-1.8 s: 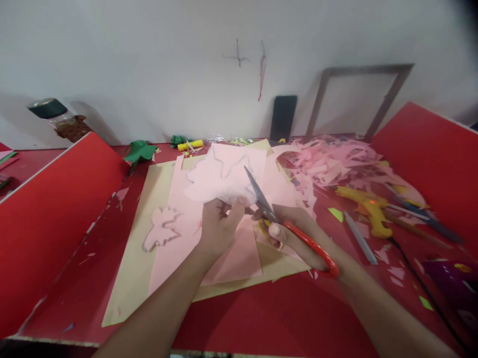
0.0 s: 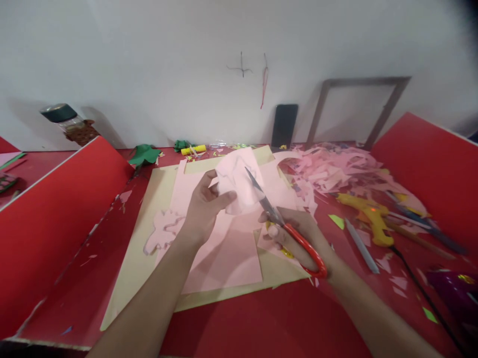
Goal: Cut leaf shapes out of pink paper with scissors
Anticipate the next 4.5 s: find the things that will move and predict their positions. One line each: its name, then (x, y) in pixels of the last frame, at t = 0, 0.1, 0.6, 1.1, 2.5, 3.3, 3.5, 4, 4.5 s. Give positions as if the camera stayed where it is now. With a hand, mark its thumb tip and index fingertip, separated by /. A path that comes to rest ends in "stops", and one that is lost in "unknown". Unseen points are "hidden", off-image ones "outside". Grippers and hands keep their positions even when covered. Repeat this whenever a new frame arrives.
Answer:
scissors with red and yellow handles: (278, 219) (278, 220) (282, 222) (281, 222) (284, 220) (287, 211) (288, 209) (276, 218) (272, 223)
pink paper piece with drawn leaf outline: (238, 182) (237, 182) (241, 192) (242, 197) (255, 200) (251, 196) (251, 193) (233, 183) (223, 173)
left hand: (238, 191)/(226, 174) (237, 189)/(231, 178) (243, 195)/(234, 202) (247, 200)/(236, 207) (262, 210)/(252, 209) (254, 205)/(247, 201) (249, 200)/(247, 194) (222, 177)/(231, 181) (236, 185)/(234, 199)
right hand: (263, 228)/(262, 226) (264, 235)/(261, 226) (270, 231)/(260, 229) (265, 229)/(269, 238) (265, 222)/(280, 237) (272, 218)/(274, 221) (276, 212)/(275, 217) (269, 222)/(270, 226) (257, 238)/(264, 232)

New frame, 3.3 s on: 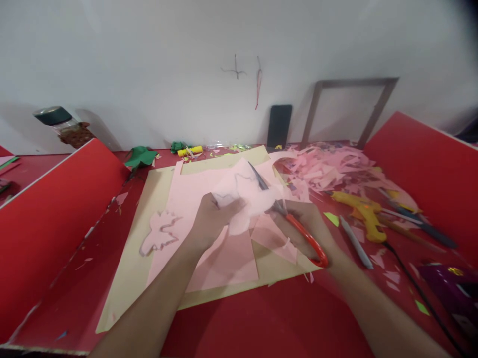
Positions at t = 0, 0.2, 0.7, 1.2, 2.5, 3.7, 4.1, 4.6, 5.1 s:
scissors with red and yellow handles: (282, 209) (283, 208) (271, 217) (267, 221) (273, 223) (279, 216) (277, 215) (273, 221) (276, 227)
pink paper piece with drawn leaf outline: (246, 195) (247, 193) (228, 183) (218, 173) (231, 182) (241, 182) (237, 185) (243, 204) (250, 214)
left hand: (249, 204)/(242, 201) (244, 199)/(242, 193) (217, 177)/(226, 181) (231, 185)/(229, 198) (246, 203)/(241, 213) (236, 195)/(223, 172) (227, 185)/(221, 173) (244, 200)/(233, 201) (250, 205)/(239, 211)
right hand: (267, 216)/(269, 219) (271, 211)/(270, 216) (264, 221)/(265, 224) (252, 236)/(259, 231) (261, 234)/(257, 230) (263, 219)/(269, 224) (262, 221)/(261, 221) (264, 233)/(257, 227) (262, 237)/(271, 243)

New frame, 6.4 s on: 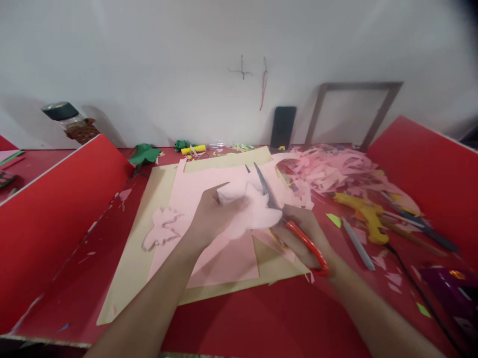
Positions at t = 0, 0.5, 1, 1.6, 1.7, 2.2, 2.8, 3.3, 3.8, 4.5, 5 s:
pink paper piece with drawn leaf outline: (248, 204) (241, 207) (243, 205) (246, 206) (245, 208) (237, 215) (230, 220) (234, 214) (243, 206) (244, 205) (251, 196)
left hand: (252, 202)/(246, 197) (241, 202)/(237, 201) (244, 200)/(240, 201) (248, 201)/(243, 200) (247, 202)/(242, 202) (240, 209)/(235, 210) (235, 216)/(233, 215) (238, 206)/(232, 210) (245, 198)/(234, 205) (244, 197)/(239, 200) (250, 210)/(247, 201)
right hand: (269, 227)/(280, 230) (273, 230)/(284, 237) (268, 230)/(278, 238) (267, 230)/(275, 236) (269, 230)/(283, 236) (281, 239)/(271, 235) (281, 246)/(270, 245) (275, 241)/(277, 241) (262, 230)/(275, 235) (269, 226)/(270, 233) (271, 224)/(276, 229)

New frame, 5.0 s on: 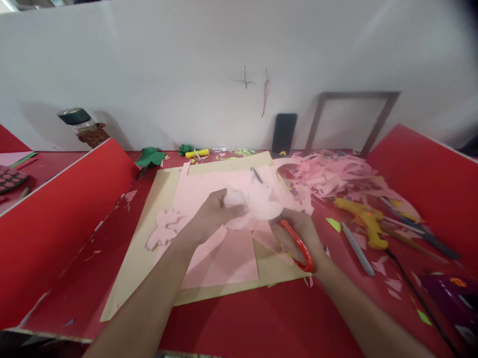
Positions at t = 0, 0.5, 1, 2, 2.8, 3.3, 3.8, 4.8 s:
scissors with red and yellow handles: (279, 220) (279, 214) (275, 215) (291, 212) (289, 207) (278, 221) (278, 218) (285, 219)
pink paper piece with drawn leaf outline: (252, 199) (243, 191) (239, 188) (254, 198) (250, 194) (211, 169) (230, 175) (237, 188)
left hand: (251, 212)/(248, 204) (227, 182)/(237, 179) (241, 190)/(244, 190) (265, 205)/(256, 212) (260, 204)/(252, 205) (214, 176)/(215, 185) (233, 183)/(230, 189) (236, 194)/(236, 171)
right hand: (271, 226)/(276, 231) (272, 220)/(265, 215) (267, 220)/(263, 217) (277, 213)/(275, 221) (277, 212)/(282, 224) (275, 226)/(268, 219) (269, 222)/(270, 234) (276, 230)/(272, 229)

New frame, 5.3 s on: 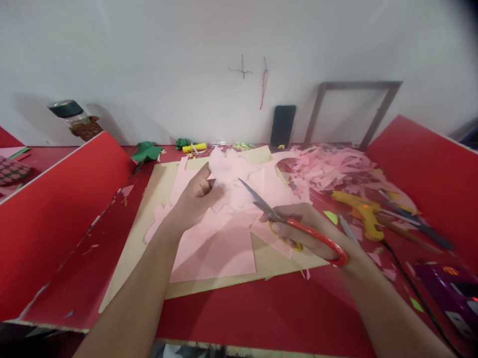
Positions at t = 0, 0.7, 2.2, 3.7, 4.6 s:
pink paper piece with drawn leaf outline: (233, 182) (237, 181) (244, 183) stops
left hand: (231, 192)/(229, 165) (228, 189)/(228, 171) (251, 192)/(246, 179) (236, 187)/(234, 183) (230, 179)/(230, 178)
right hand: (271, 227)/(269, 232) (265, 232)/(260, 234) (266, 217)/(264, 224) (264, 223)/(264, 226) (267, 228)/(272, 234)

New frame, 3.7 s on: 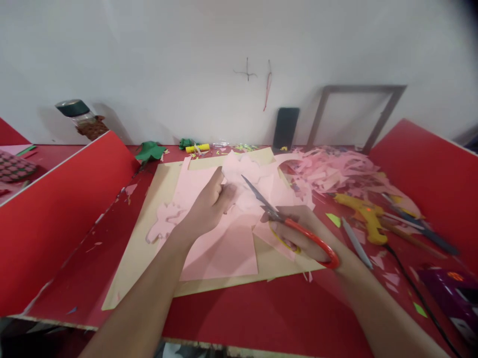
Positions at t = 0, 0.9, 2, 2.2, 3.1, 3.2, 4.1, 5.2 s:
pink paper piece with drawn leaf outline: (246, 184) (247, 184) (258, 189) (259, 191) (261, 188) (262, 188) (263, 188) (260, 183)
left hand: (240, 188)/(238, 184) (234, 180)/(234, 179) (246, 185)/(234, 196) (250, 190)/(236, 198) (251, 188)/(244, 197) (253, 189)/(249, 197) (251, 186)/(241, 196) (259, 197)/(249, 205)
right hand: (268, 224)/(267, 227) (270, 229)/(275, 235) (268, 228)/(272, 236) (265, 228)/(269, 233) (265, 224)/(272, 227) (267, 224)/(274, 227) (268, 225)/(282, 233) (263, 227)/(257, 218)

